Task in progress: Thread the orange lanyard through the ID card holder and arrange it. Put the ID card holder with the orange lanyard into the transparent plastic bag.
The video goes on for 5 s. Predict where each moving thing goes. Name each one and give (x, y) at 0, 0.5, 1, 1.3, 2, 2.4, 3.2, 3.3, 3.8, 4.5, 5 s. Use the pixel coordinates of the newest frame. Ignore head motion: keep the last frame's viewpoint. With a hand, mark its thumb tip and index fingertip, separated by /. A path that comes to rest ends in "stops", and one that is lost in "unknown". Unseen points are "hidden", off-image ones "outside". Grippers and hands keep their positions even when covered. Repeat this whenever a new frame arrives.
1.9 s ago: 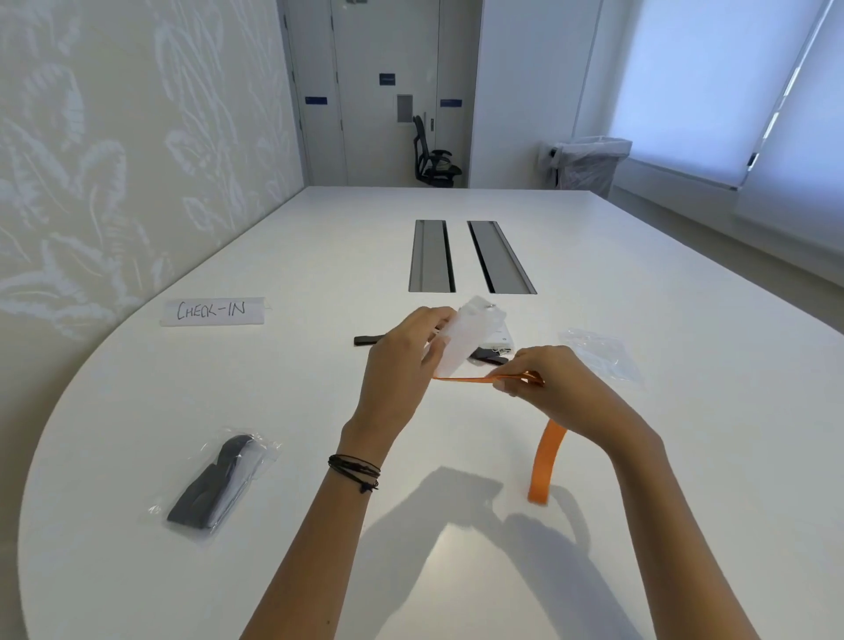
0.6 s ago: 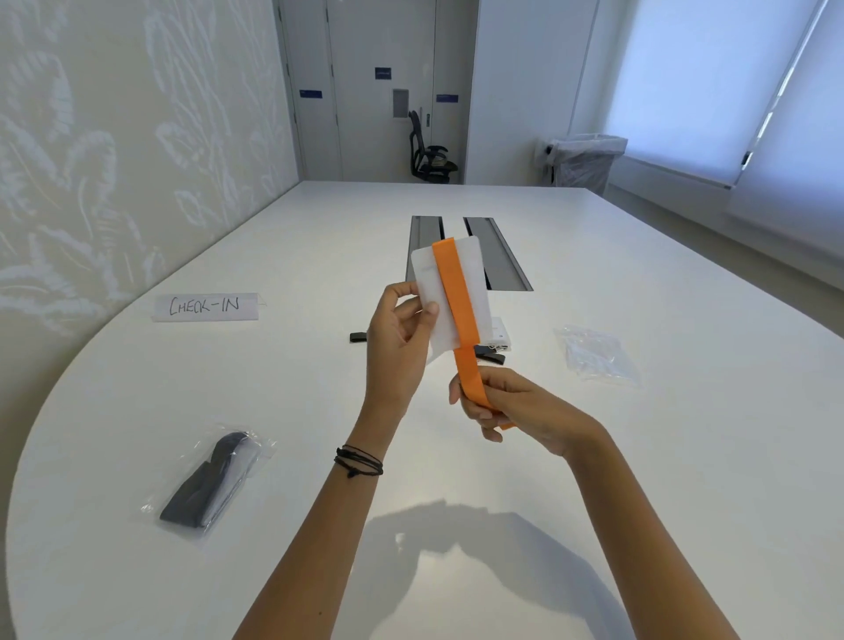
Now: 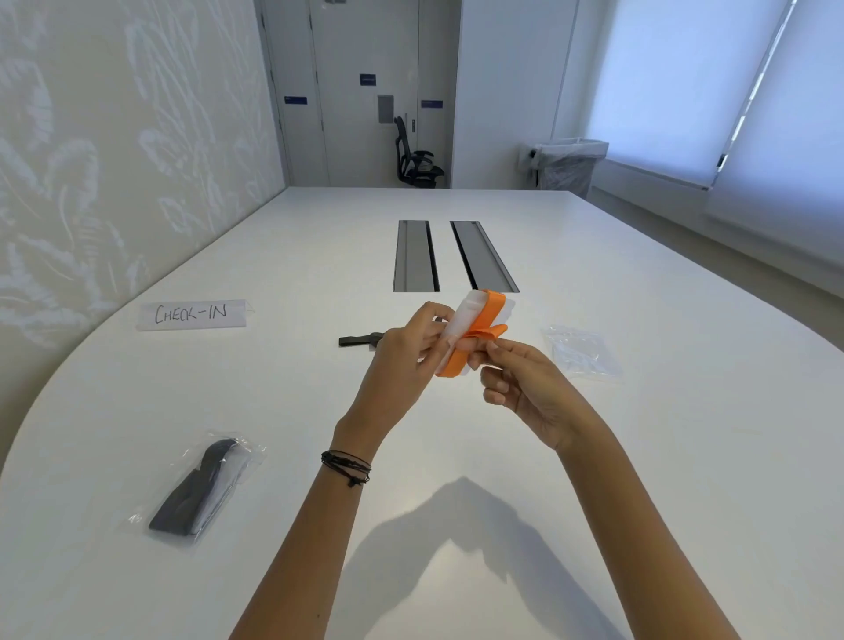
ID card holder with orange lanyard: (475, 331) (500, 368) (533, 439) (542, 458) (525, 479) (514, 470) stops
transparent plastic bag: (582, 351) (582, 351) (582, 351) (582, 351) (582, 351) (582, 351) (574, 348) (576, 350) (540, 341) (471, 350) (464, 352)
left hand: (452, 329)/(449, 316) (492, 367)/(491, 354) (512, 437)/(524, 428) (515, 458)/(533, 450) (515, 470)/(533, 445) (482, 417)/(493, 402) (468, 432)/(471, 407) (468, 431)/(470, 406) (467, 389)/(469, 379) (452, 342)/(455, 345) (454, 333)/(460, 333)
right hand: (483, 343)/(457, 350) (518, 362)/(537, 366) (578, 440)/(553, 421) (572, 444)/(560, 452) (557, 456)/(559, 463) (589, 380)/(584, 369) (601, 364)/(596, 367) (616, 362)/(606, 364) (583, 329)/(573, 334) (495, 344)/(492, 334) (471, 339)/(463, 334)

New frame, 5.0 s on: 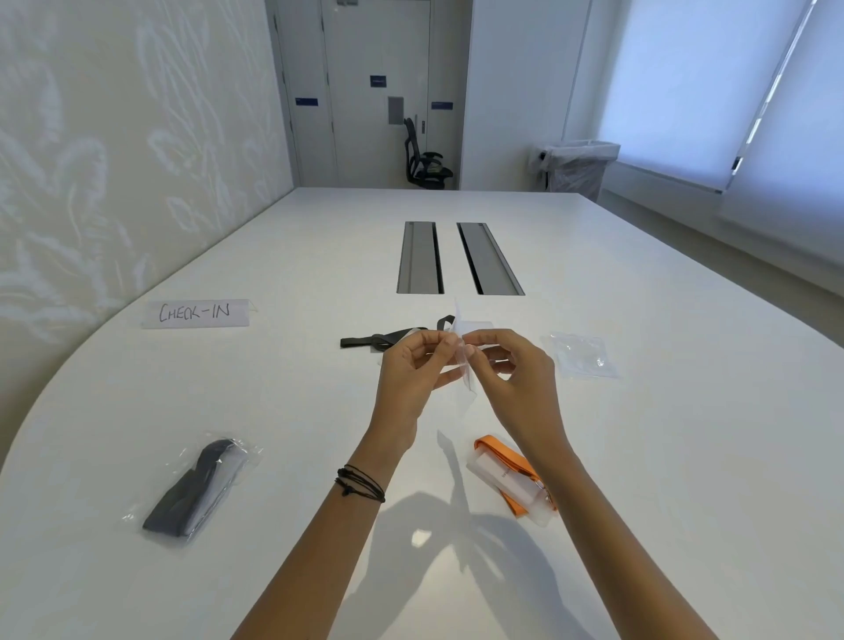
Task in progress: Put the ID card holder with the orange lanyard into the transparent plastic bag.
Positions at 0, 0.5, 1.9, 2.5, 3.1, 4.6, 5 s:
ID card holder with orange lanyard: (510, 478) (510, 478) (510, 478) (510, 478) (515, 477) (499, 464) (500, 418)
transparent plastic bag: (463, 356) (460, 354) (459, 349) (454, 344) (447, 349) (439, 371) (464, 357)
left hand: (453, 336)/(459, 337) (455, 344)/(461, 346) (423, 351)/(431, 351) (436, 362)/(438, 325) (420, 367)/(434, 329) (412, 383)/(432, 350) (439, 391)/(461, 356)
right hand: (470, 344)/(461, 338) (459, 348)/(461, 339) (491, 365)/(493, 361) (472, 366)/(472, 347) (512, 449)/(533, 458) (493, 460)/(500, 447) (492, 403)/(506, 382)

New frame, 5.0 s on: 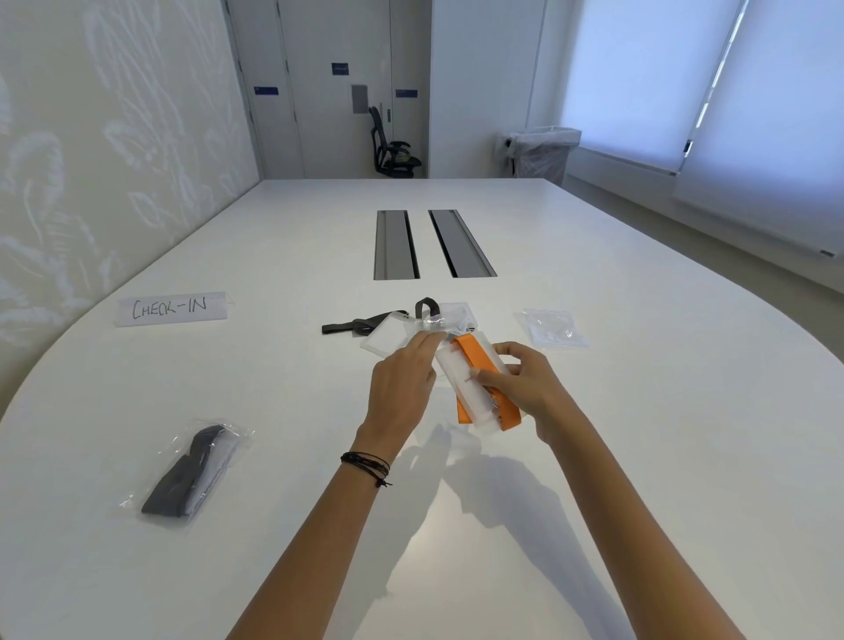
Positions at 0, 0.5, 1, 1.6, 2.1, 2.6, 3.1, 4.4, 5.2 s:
ID card holder with orange lanyard: (479, 383) (476, 389) (482, 377) (484, 369) (449, 340) (451, 347) (441, 358) (442, 385) (440, 373)
transparent plastic bag: (443, 329) (439, 323) (438, 322) (448, 315) (429, 332) (439, 344) (436, 353) (442, 382) (442, 369)
left hand: (421, 364)/(441, 330) (430, 372)/(454, 328) (427, 371)/(458, 334) (450, 373)/(472, 340) (426, 353)/(437, 333) (443, 350)/(450, 351) (425, 354)/(450, 331) (428, 353)/(430, 349) (423, 339)/(423, 338)
right hand: (471, 369)/(483, 350) (461, 376)/(485, 354) (470, 366)/(498, 346) (465, 351)/(502, 321) (464, 360)/(463, 319) (441, 340)/(454, 322) (463, 344)/(448, 335) (480, 349)/(479, 355) (471, 352)/(465, 349)

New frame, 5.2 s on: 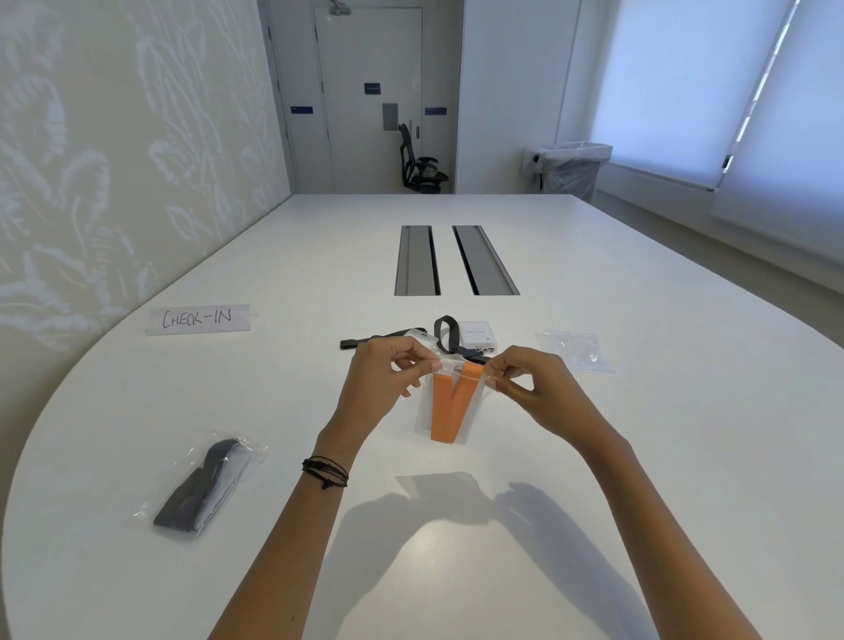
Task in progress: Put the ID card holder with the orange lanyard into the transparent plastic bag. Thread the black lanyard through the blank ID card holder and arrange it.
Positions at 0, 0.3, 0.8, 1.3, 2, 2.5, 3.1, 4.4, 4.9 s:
ID card holder with orange lanyard: (452, 401) (451, 401) (397, 414) (293, 467) (278, 485) stops
transparent plastic bag: (452, 400) (450, 400) (397, 412) (294, 468) (279, 487) stops
blank ID card holder with black lanyard: (402, 337) (402, 337) (402, 337) (402, 337) (388, 343) (383, 347) (380, 352) (431, 339) (432, 322)
left hand: (437, 362)/(438, 362) (438, 356)/(437, 337) (386, 358)/(385, 364) (305, 403)/(298, 418) (301, 417)/(304, 417) (327, 395)/(330, 396) (384, 373)/(381, 367) (431, 335)/(427, 322) (429, 327)/(418, 316)
right hand: (487, 377)/(481, 374) (488, 371)/(485, 373) (431, 377)/(433, 383) (438, 380)/(432, 384) (416, 355)/(426, 336) (423, 356)/(422, 345) (429, 343)/(428, 334) (448, 368)/(436, 366) (459, 378)/(446, 370)

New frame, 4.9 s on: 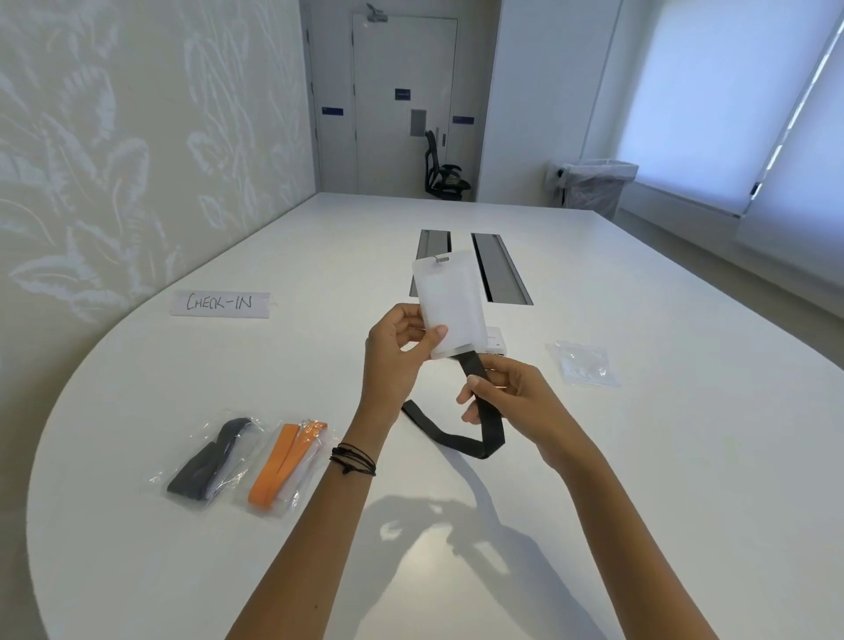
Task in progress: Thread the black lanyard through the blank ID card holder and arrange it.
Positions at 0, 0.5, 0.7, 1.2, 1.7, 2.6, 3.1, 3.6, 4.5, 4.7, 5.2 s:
blank ID card holder with black lanyard: (450, 305) (477, 333) (475, 350) (466, 364) (462, 379) (520, 351) (489, 318) (479, 313) (500, 378) (493, 396) (485, 431)
left hand: (442, 324)/(432, 313) (459, 348)/(454, 348) (454, 355)/(458, 353) (442, 363)/(451, 357) (438, 375)/(448, 363) (490, 362)/(503, 345) (472, 337)/(477, 317) (454, 327)/(451, 318) (477, 393)/(488, 383) (486, 385)/(488, 371) (482, 438)/(482, 426)
right hand: (467, 376)/(455, 366) (483, 403)/(474, 410) (494, 402)/(486, 419) (522, 367)/(525, 395) (558, 348)/(565, 378) (494, 383)/(492, 382) (461, 401)/(442, 413) (472, 372)/(448, 362) (503, 368)/(489, 383) (500, 394)/(488, 399) (501, 422)/(495, 431)

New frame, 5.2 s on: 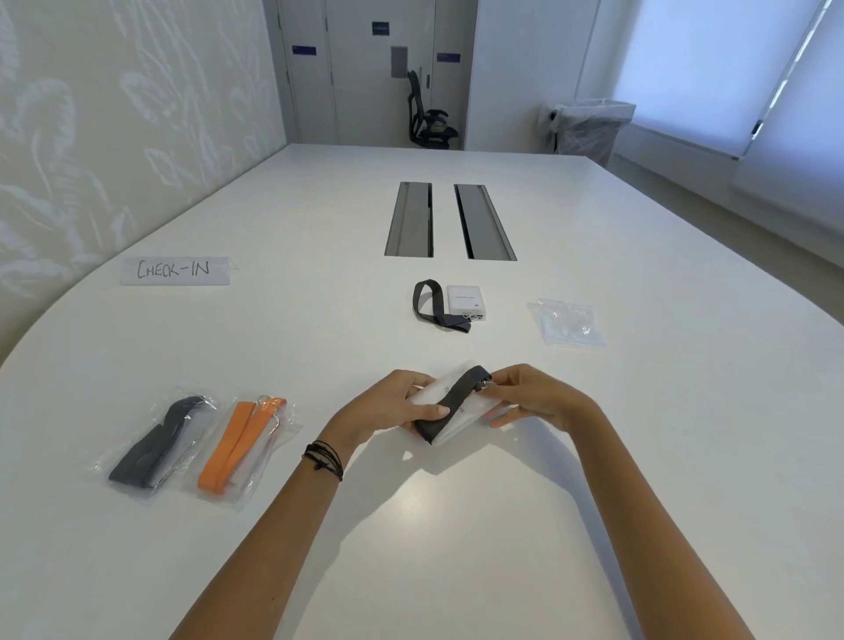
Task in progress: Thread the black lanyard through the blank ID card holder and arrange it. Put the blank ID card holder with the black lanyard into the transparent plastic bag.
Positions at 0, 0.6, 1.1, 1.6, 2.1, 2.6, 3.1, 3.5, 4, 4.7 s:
blank ID card holder with black lanyard: (452, 404) (439, 418) (428, 419) (424, 425) stops
transparent plastic bag: (567, 322) (567, 322) (555, 307) (522, 290) (427, 370) (431, 349) (410, 354) (410, 337) stops
left hand: (452, 410)/(453, 396) (431, 422)/(429, 400) (420, 426)/(415, 407) (413, 395)/(400, 384) (415, 324)/(414, 298) (410, 321)/(410, 329) (431, 320)/(439, 328) (434, 322)/(444, 334) (433, 321)/(438, 337) (438, 322)/(445, 336)
right hand: (474, 390)/(469, 400) (541, 329)/(537, 317) (563, 327)/(558, 339) (541, 285)/(527, 288) (499, 325)/(477, 338) (509, 312)/(493, 316) (450, 334)/(442, 326) (442, 331)/(441, 327) (436, 338)/(438, 327) (451, 331)/(440, 327)

